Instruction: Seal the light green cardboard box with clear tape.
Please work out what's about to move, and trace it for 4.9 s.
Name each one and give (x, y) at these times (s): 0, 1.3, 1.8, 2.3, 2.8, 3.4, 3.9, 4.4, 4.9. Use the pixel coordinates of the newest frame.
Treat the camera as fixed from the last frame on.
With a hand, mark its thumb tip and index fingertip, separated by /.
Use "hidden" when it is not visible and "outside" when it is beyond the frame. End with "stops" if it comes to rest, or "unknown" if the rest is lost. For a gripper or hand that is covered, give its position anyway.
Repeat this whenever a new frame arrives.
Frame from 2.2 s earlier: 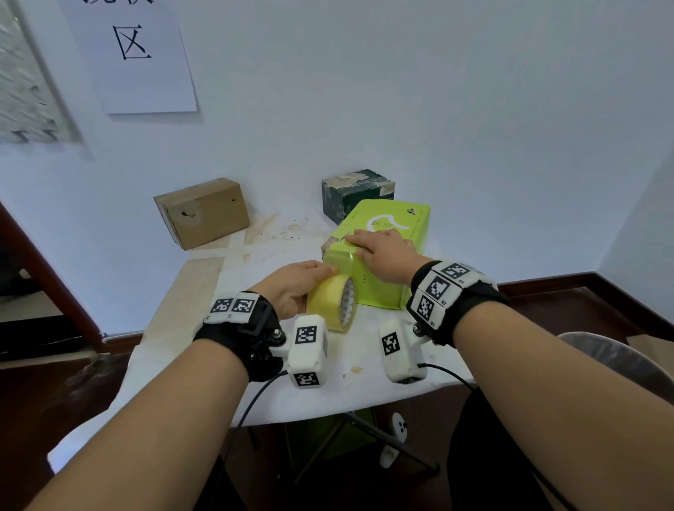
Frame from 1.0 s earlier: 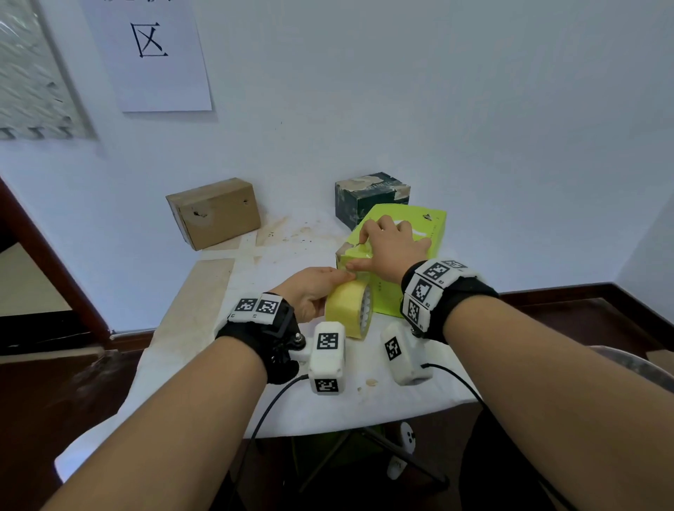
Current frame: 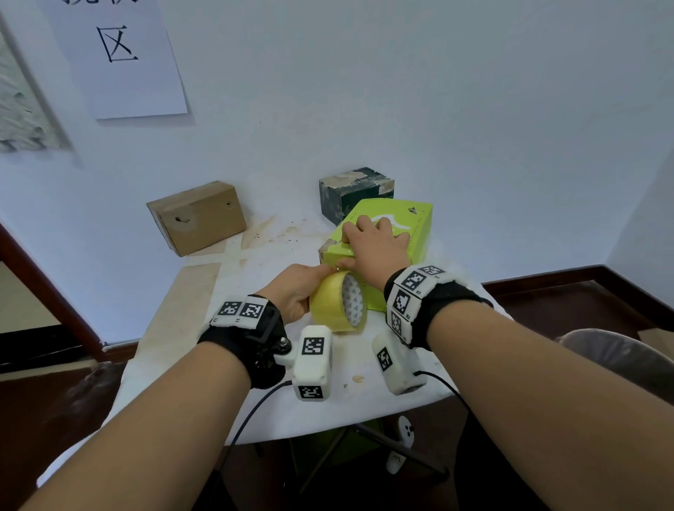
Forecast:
red-handled scissors: hidden (464, 303) (463, 302) (369, 250) (383, 271) (376, 272) (367, 271) (381, 207) (360, 230)
right hand: (335, 262)/(348, 240) (459, 281)/(462, 274) (466, 294)/(482, 299) (363, 262)/(373, 264) (369, 284)/(392, 293) (369, 285)/(376, 290) (352, 282)/(368, 292) (369, 216)/(383, 226) (361, 224)/(371, 222)

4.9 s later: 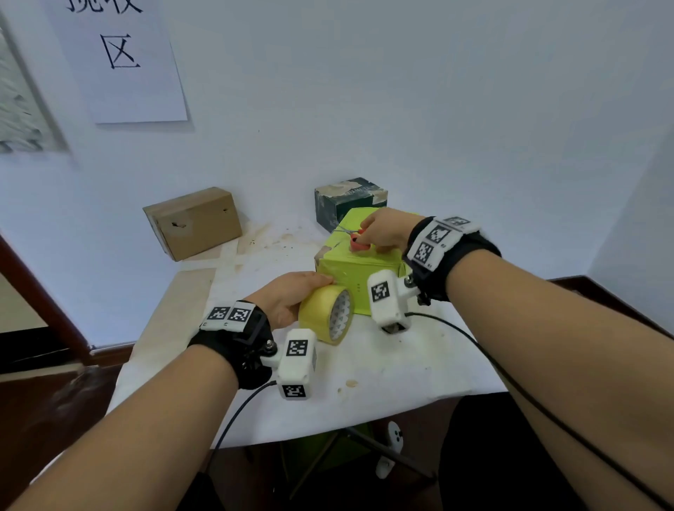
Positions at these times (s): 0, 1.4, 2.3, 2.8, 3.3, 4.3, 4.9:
light green cardboard box: (361, 260) (369, 259) (368, 261) (368, 262) (368, 261) (339, 271) (346, 270)
yellowish roll of clear tape: (326, 314) (321, 317) (237, 311) (239, 318) (262, 322) stops
red-handled scissors: (355, 238) (381, 233) (378, 238) (380, 237) (396, 265) (429, 322) (429, 322)
left hand: (334, 280)/(341, 283) (334, 282)/(335, 287) (259, 285)/(263, 295) (266, 299)/(272, 300) (293, 263)/(294, 236) (321, 279)/(328, 255) (371, 275)/(356, 263)
right hand: (356, 233)/(366, 231) (319, 263)/(331, 238) (321, 269)/(334, 240) (324, 249)/(342, 227) (352, 238)/(344, 241) (419, 280)/(417, 273) (383, 273)/(389, 250)

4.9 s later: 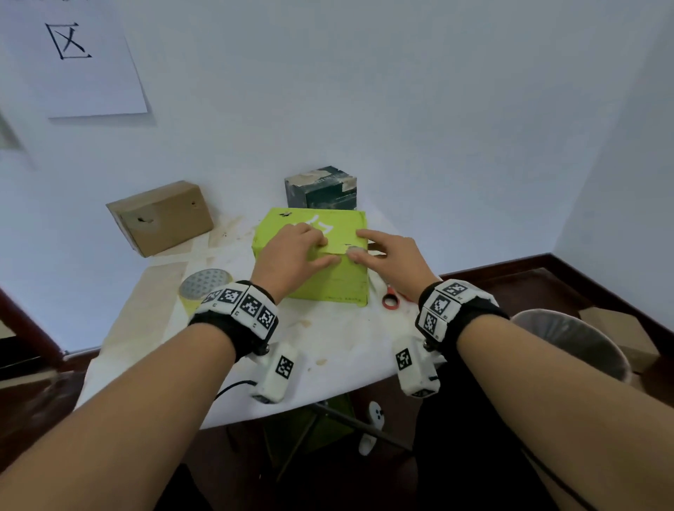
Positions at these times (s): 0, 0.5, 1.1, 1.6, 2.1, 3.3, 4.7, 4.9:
left hand: (337, 257)/(323, 246) (330, 256)/(323, 244) (330, 255)/(323, 244) (331, 256)/(324, 244) (331, 254)/(324, 244) (268, 240)/(272, 243) (278, 226)/(263, 204) (279, 223)/(268, 201)
right hand: (348, 254)/(354, 233) (349, 258)/(354, 230) (345, 254)/(351, 237) (353, 259)/(351, 236) (357, 254)/(351, 234) (357, 241)/(353, 231) (375, 231)/(374, 232) (388, 284)/(402, 275)

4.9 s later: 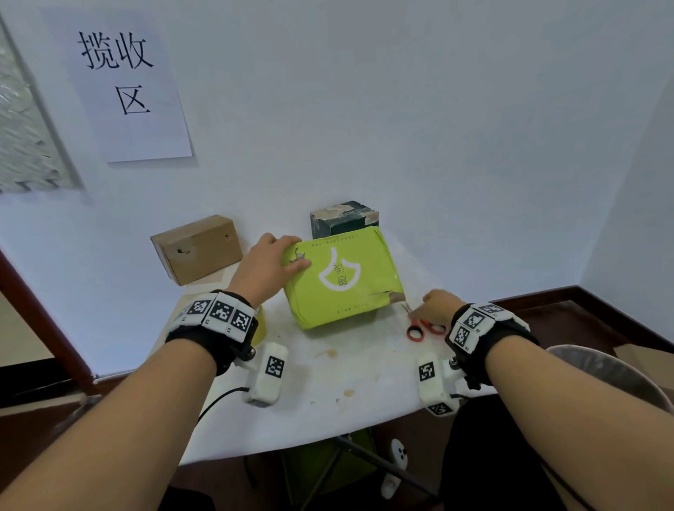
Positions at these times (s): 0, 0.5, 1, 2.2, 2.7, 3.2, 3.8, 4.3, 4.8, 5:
light green cardboard box: (341, 277) (338, 260) (354, 279) (350, 285) (344, 286) stops
red-handled scissors: (418, 325) (424, 293) (402, 248) (420, 247) (411, 268) (407, 257) (378, 264) (400, 276) stops
left hand: (310, 257)/(299, 236) (295, 248)/(290, 241) (314, 289)/(325, 286) (374, 291)/(364, 260) (369, 302)/(359, 262) (367, 290)/(363, 262) (359, 295)/(360, 263) (359, 293)/(360, 263) (363, 293)/(375, 273) (365, 292)/(378, 281)
right hand: (412, 316)/(426, 307) (419, 301)/(426, 299) (395, 247)/(400, 251) (409, 248)/(421, 244) (413, 259)/(416, 253) (401, 246)/(401, 243) (373, 263)/(372, 259) (403, 269)/(404, 268) stops

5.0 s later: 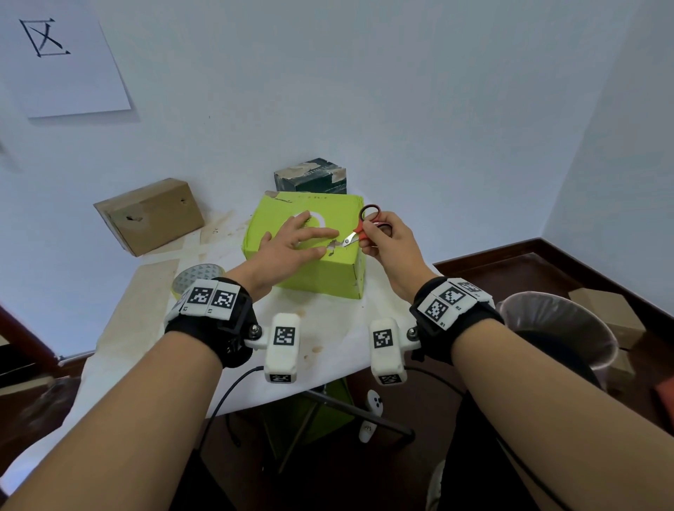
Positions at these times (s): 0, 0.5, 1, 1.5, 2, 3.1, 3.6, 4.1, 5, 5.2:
red-handled scissors: (360, 229) (364, 227) (366, 227) (368, 225) (370, 229) (412, 274) stops
left hand: (329, 247)/(342, 235) (340, 250)/(343, 242) (335, 246)/(337, 243) (331, 245)/(335, 242) (328, 243)/(335, 242) (324, 246)/(334, 242) (324, 248)/(334, 244) (327, 244)/(333, 241) (335, 234)/(340, 226) (324, 240)/(328, 233)
right hand: (366, 224)/(365, 223) (367, 225)/(366, 222) (367, 224)/(367, 221) (373, 221)/(372, 220) (373, 224)/(372, 225) (406, 263)/(400, 251) (341, 235)/(338, 234) (336, 242)/(338, 241) stops

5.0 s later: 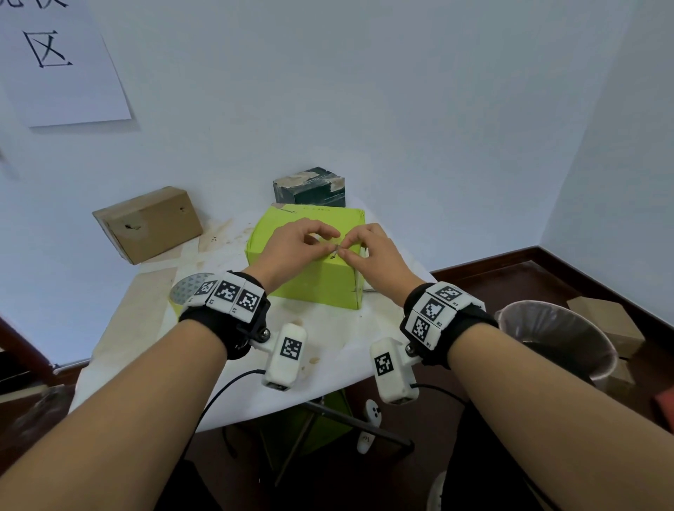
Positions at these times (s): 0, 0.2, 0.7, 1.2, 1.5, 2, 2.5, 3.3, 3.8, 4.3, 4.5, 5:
yellowish roll of clear tape: (191, 292) (191, 292) (191, 292) (191, 292) (191, 292) (191, 292) (191, 292) (191, 292) (144, 268) (228, 127) (268, 134) (369, 189)
left hand: (333, 244)/(338, 236) (322, 249)/(326, 242) (320, 256)/(331, 250) (318, 257)/(333, 251) (315, 262)/(335, 254) (310, 257)/(332, 246) (305, 262)/(330, 254) (235, 263)/(215, 251) (183, 267)/(183, 273) (267, 179)/(275, 170) (288, 179)/(296, 171) (313, 184)/(319, 196)
right hand: (336, 251)/(339, 250) (335, 251)/(339, 251) (338, 252)/(362, 240) (341, 253)/(357, 252) (341, 252)/(356, 251) (341, 251)/(357, 250) (342, 250)/(356, 249) (377, 215)/(370, 226) (355, 194)/(347, 188) (277, 155)/(277, 122) (306, 141)/(306, 135) (382, 161)/(377, 164)

